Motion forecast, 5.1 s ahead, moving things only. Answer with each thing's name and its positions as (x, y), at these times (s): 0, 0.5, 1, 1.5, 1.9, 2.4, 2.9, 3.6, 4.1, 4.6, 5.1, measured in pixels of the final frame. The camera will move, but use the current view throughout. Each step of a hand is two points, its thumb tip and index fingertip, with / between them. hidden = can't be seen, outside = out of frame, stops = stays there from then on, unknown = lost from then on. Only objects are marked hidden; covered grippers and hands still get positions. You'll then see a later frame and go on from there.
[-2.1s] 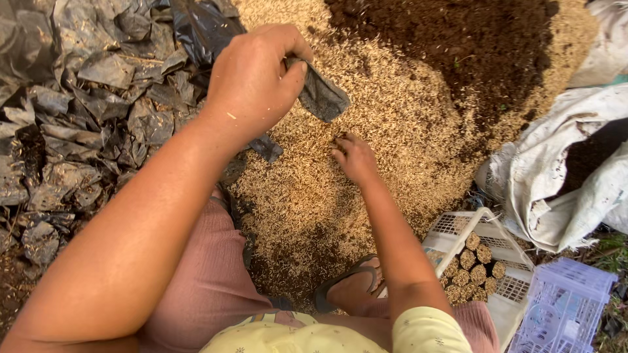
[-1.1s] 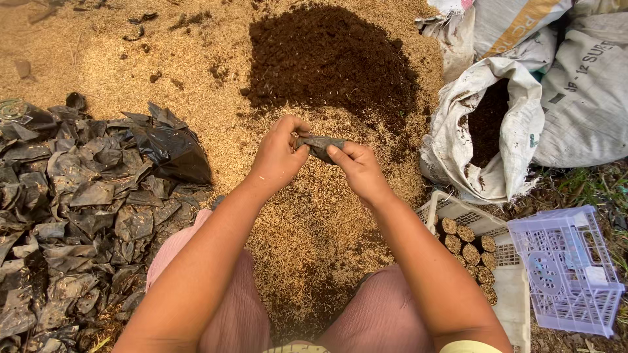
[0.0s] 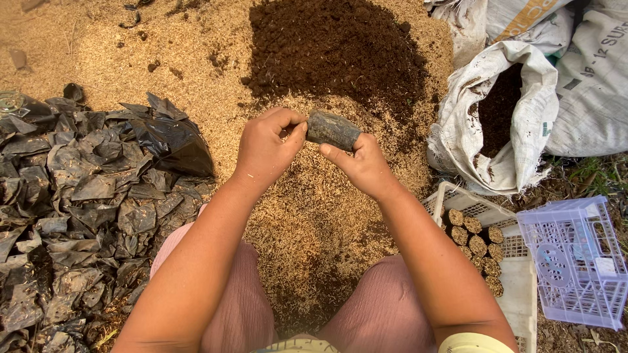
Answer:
small black plastic seedling bag: (333, 130) (334, 127) (338, 124) (329, 128) (334, 131) (328, 135) (320, 139) (291, 191) (277, 193) (290, 197) (296, 200)
left hand: (303, 127)/(305, 127) (302, 134)/(304, 124) (303, 122)/(301, 121) (300, 129)/(300, 120) (305, 132)/(304, 130) (302, 138)/(303, 131) (293, 139)/(300, 130) (283, 191)/(271, 192) (272, 192)/(268, 190) (284, 193)/(282, 193) (278, 204)/(285, 193)
right hand: (323, 147)/(320, 143) (320, 153)/(316, 141) (380, 118)/(349, 127) (338, 147)/(335, 157) (340, 137)/(321, 139) (318, 155)/(319, 142) (313, 159)/(309, 147) (296, 187)/(294, 179) (289, 213)/(290, 188) (312, 180)/(317, 178) (302, 182)/(302, 180)

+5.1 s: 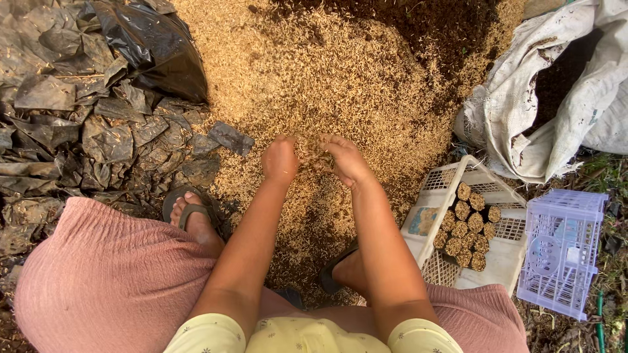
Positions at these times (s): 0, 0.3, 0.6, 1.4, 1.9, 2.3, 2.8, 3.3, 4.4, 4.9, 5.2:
small black plastic seedling bag: (306, 155) (305, 159) (306, 157) (316, 158) (316, 162) (316, 159) (314, 155) (322, 160) (321, 160) stops
left hand: (283, 155)/(294, 143) (287, 156)/(296, 142) (292, 155)/(297, 141) (304, 155)/(312, 151) (301, 161)/(311, 149) (310, 154)/(306, 149) (305, 156)/(301, 143) (321, 173)/(318, 168) (320, 152)/(321, 149) (306, 153)/(307, 149) (302, 156)/(310, 146)
right hand: (324, 144)/(322, 138) (319, 157)/(311, 150) (313, 159)/(309, 157) (347, 143)/(348, 134) (330, 168)/(321, 153) (330, 163)/(320, 154) (326, 163)/(311, 161) (334, 163)/(322, 166) (356, 154)/(365, 150) (346, 149)/(361, 145) (333, 146)/(334, 139)

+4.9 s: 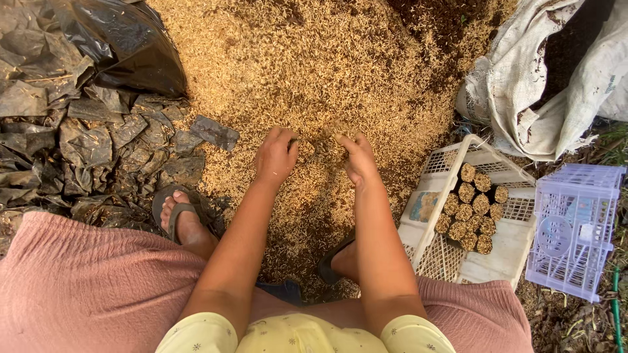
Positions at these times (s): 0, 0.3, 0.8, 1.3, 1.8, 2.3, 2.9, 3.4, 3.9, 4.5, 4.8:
left hand: (295, 144)/(296, 140) (291, 147)/(300, 136) (289, 146)/(295, 139) (296, 152)/(290, 140) (307, 141)/(304, 141) (307, 140)/(301, 133) (307, 138)/(305, 142) (301, 137)/(295, 137) (303, 138)/(303, 136) (292, 145)/(289, 136) (302, 142)/(304, 139)
right hand: (337, 137)/(354, 132) (323, 136)/(324, 128) (303, 163)/(301, 155) (314, 168)/(305, 158) (310, 160)/(309, 150) (308, 160)/(322, 158) (309, 153)/(309, 143) (306, 154)/(321, 141) (308, 154)/(309, 143) (301, 153)/(314, 140) (305, 159)/(311, 145)

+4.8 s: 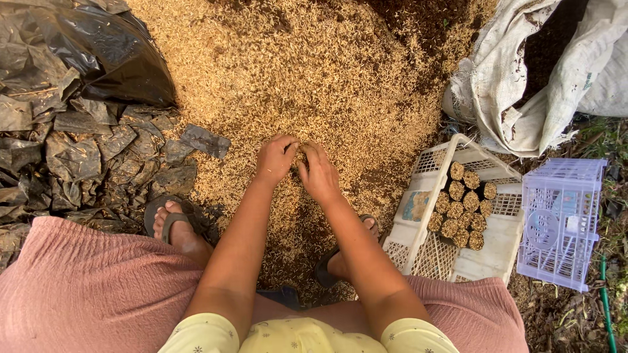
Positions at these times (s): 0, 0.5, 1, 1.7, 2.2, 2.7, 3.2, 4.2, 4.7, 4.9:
small black plastic seedling bag: (300, 155) (302, 155) (302, 152) (297, 151) (308, 148) (479, 221) (404, 223) hidden hidden hidden
small black plastic seedling bag: (205, 141) (205, 141) (205, 141) (205, 141) (205, 141) (205, 141) (205, 141) (205, 141) (202, 103) (272, 84)
left hand: (296, 146)/(298, 142) (295, 145)/(294, 140) (289, 146)/(287, 143) (293, 150)/(284, 146) (306, 140)/(305, 130) (330, 157)/(324, 137) (295, 175)/(288, 158) (178, 110)/(166, 105) (198, 102)/(184, 90) (269, 83)/(264, 70)
right hand: (300, 163)/(304, 148) (312, 163)/(326, 151) (315, 149)/(315, 141) (303, 140)/(307, 138) (312, 144)/(317, 154) (496, 222)/(490, 229) (411, 223)/(409, 226) (475, 197)/(499, 183) (431, 215)/(448, 169) (365, 169)/(365, 135)

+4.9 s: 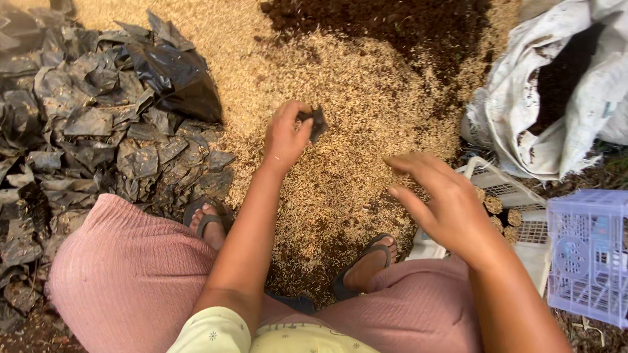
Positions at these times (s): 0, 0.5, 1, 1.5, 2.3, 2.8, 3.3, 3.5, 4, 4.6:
small black plastic seedling bag: (313, 123) (389, 193) (411, 208) (411, 180) (395, 144) (406, 168) (416, 170) (421, 175) (428, 187) (422, 182)
left hand: (309, 122)/(306, 112) (394, 180)/(386, 171) (387, 194)/(385, 185) (389, 196)/(391, 188) (400, 194)/(417, 177) (362, 165)/(369, 147) (369, 158)/(374, 150) (376, 164)/(383, 157) (382, 164)/(381, 149) (376, 160)/(373, 163)
right hand: (394, 192)/(393, 163) (405, 177)/(415, 168) (435, 188)/(443, 185) (435, 180)/(432, 169) (385, 188)/(392, 165) (412, 182)/(394, 168) (389, 194)/(392, 175) (392, 198)/(396, 173) (448, 181)/(414, 170) (506, 175)/(433, 160)

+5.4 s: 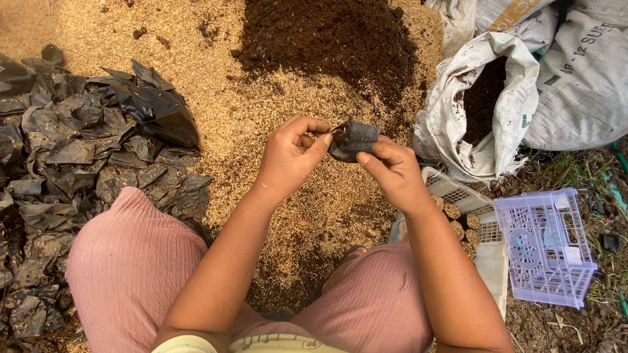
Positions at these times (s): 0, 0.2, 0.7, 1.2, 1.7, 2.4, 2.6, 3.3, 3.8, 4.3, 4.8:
small black plastic seedling bag: (354, 141) (350, 141) (345, 144) (332, 162) (289, 185) (291, 184) (291, 185) (292, 187) stops
left hand: (328, 141)/(328, 136) (322, 144)/(324, 135) (323, 144)/(320, 145) (306, 138)/(296, 132) (278, 180)/(278, 181) (283, 181)/(281, 175) (282, 179)/(282, 176) (284, 180)/(282, 176) (286, 184)/(285, 187) (288, 184)/(285, 180) (281, 191)/(289, 180)
right hand: (362, 157)/(355, 148) (350, 157)/(352, 163) (343, 146)/(337, 141) (325, 163)/(329, 159) (294, 198)/(291, 198) (301, 199)/(306, 179) (309, 187)/(314, 176) (298, 179)/(304, 170) (302, 199)/(301, 189) (305, 200)/(323, 197) (300, 177)/(298, 174)

